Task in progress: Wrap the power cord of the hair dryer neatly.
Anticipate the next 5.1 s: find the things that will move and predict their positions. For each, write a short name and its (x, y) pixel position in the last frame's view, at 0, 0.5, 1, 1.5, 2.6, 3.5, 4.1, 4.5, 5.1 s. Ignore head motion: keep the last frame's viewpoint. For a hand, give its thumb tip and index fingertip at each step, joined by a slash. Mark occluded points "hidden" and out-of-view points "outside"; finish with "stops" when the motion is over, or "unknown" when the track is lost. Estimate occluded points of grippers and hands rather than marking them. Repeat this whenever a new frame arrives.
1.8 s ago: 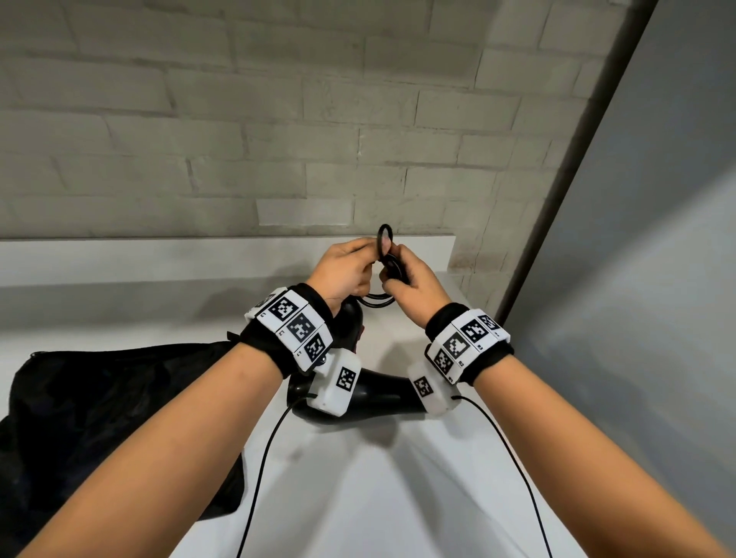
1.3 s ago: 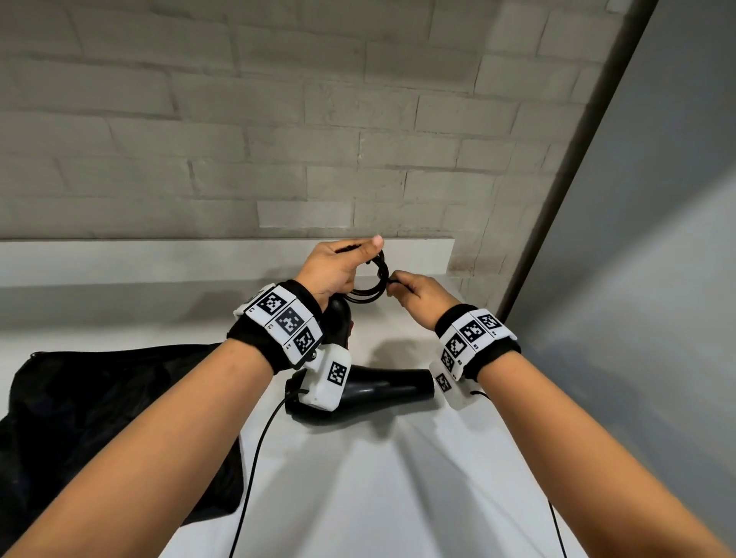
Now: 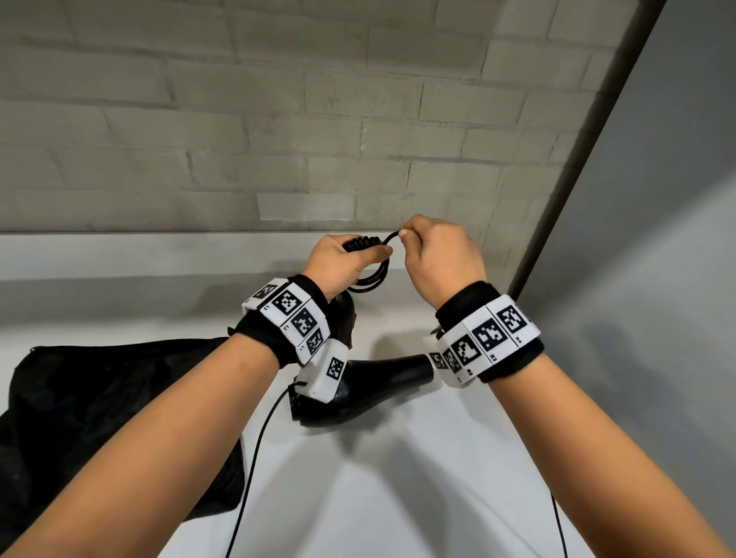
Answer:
black hair dryer with power cord: (357, 383) (352, 383) (350, 386) (356, 410) (354, 363) (356, 357) (355, 358) (350, 364) (340, 351)
left hand: (389, 248)/(366, 256) (370, 235)/(354, 247) (362, 225)/(355, 243) (353, 238)/(356, 252) (364, 218)/(367, 235) (366, 221)/(374, 226) (360, 219)/(367, 231) (346, 225)/(359, 232) (315, 230)/(325, 239)
right hand: (405, 220)/(402, 226) (394, 282)/(380, 288) (378, 247)/(367, 240) (359, 268)/(354, 262) (365, 252)/(360, 244) (369, 246)/(374, 237) (373, 275)/(386, 241) (333, 401)/(357, 351) (317, 386)/(354, 340)

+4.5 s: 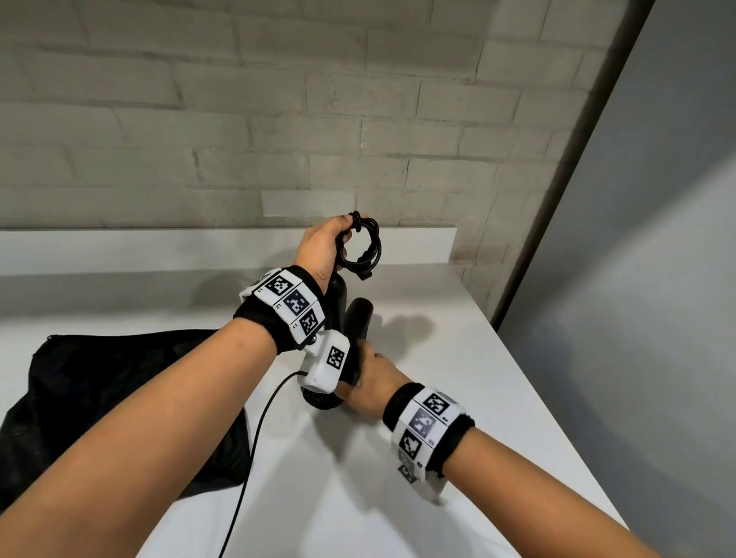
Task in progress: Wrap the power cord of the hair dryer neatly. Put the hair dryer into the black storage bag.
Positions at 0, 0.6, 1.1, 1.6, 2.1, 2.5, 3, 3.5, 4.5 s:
black hair dryer with power cord: (351, 351) (340, 340) (420, 342) (429, 351) (427, 358) (443, 355) (427, 356) stops
black zippered storage bag: (109, 397) (109, 397) (109, 397) (109, 397) (109, 397) (109, 397) (159, 420) (173, 399) (203, 345)
left hand: (346, 217)/(358, 223) (317, 221)/(326, 229) (318, 316)/(316, 325) (330, 358)/(319, 368) (331, 366)/(319, 374) (292, 404)/(284, 395) (134, 360)/(141, 329) (151, 328)/(138, 336) (139, 309)/(160, 304)
right hand: (334, 384)/(357, 339) (319, 370)/(354, 329) (431, 385)/(427, 326) (453, 385)/(436, 332) (443, 391)/(433, 341) (330, 372)/(327, 353) (229, 355)/(226, 337) (240, 312)/(244, 307) (284, 296)/(263, 286)

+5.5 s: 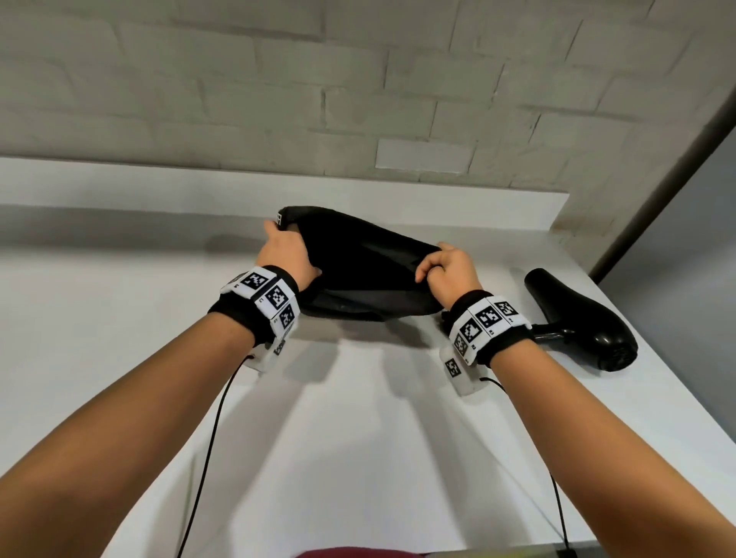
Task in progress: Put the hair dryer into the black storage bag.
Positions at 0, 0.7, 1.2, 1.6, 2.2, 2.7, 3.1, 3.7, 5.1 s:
black hair dryer with power cord: (582, 322) (582, 322) (582, 322) (582, 322) (585, 320) (577, 307) (577, 279) (547, 146) (444, 241)
black zippered storage bag: (362, 274) (363, 288) (362, 308) (361, 299) (394, 295) (400, 296) (403, 298) (422, 314) (431, 302)
left hand: (317, 264)/(296, 245) (294, 283)/(298, 266) (287, 285)/(320, 267) (295, 277)/(311, 255) (348, 300)/(351, 257) (355, 306)/(367, 280) (352, 294)/(362, 260) (368, 298)/(389, 269) (396, 223)/(410, 209)
right hand: (438, 276)/(415, 280) (435, 300)/(421, 285) (441, 290)/(415, 270) (486, 260)/(472, 258) (483, 316)/(499, 327) (501, 346)/(508, 355) (508, 326)/(527, 313) (475, 242)/(492, 219) (488, 315)/(457, 298)

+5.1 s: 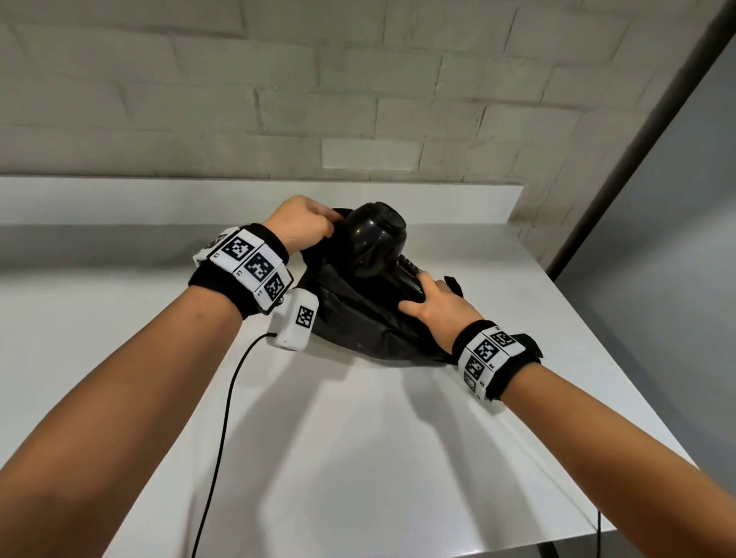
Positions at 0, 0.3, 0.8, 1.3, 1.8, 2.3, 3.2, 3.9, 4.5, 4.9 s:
black hair dryer with power cord: (377, 247) (391, 241) (419, 295) (407, 290) (416, 296) hidden hidden hidden hidden hidden
black zippered storage bag: (362, 313) (365, 312) (381, 306) (374, 304) (380, 302) (399, 288) (372, 294) (369, 287) (376, 299) (374, 299)
left hand: (324, 232)/(342, 216) (338, 241)/(344, 218) (384, 229)/(394, 196) (376, 264)/(377, 206) (368, 256)/(357, 207) (372, 257)/(358, 211) (375, 248)/(363, 207) (317, 217)/(333, 224) (345, 305)/(334, 218) (350, 292)/(339, 248)
right hand: (428, 319)/(397, 304) (435, 324)/(403, 305) (428, 323)/(407, 311) (439, 336)/(408, 297) (467, 296)/(478, 306) (517, 229)/(515, 218) (363, 233)/(360, 231) (459, 239)/(460, 245) (486, 211)/(486, 221) (475, 260)/(486, 254)

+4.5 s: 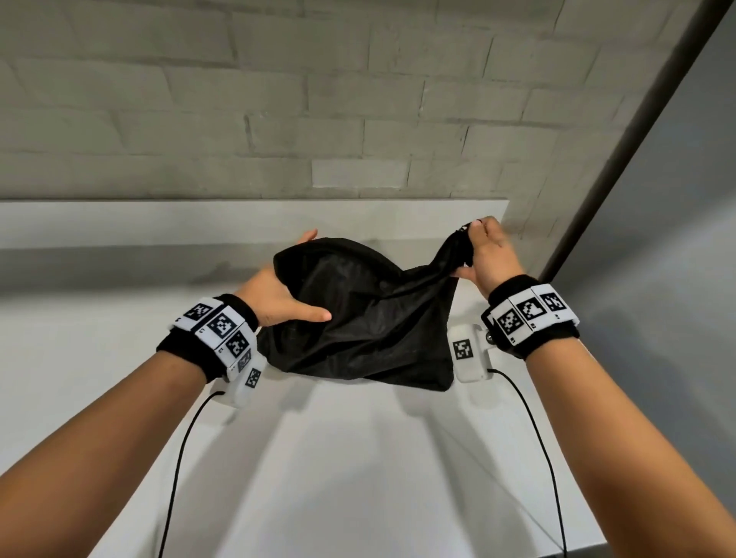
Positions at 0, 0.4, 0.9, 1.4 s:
black zippered storage bag: (366, 315) (364, 315) (360, 301) (361, 277)
left hand: (334, 321)/(323, 236) (340, 309)/(329, 265) (323, 275)/(316, 254) (296, 233)/(295, 236)
right hand: (470, 227)/(470, 237) (462, 274)/(472, 269) (423, 296)/(411, 283) (439, 269)/(422, 249)

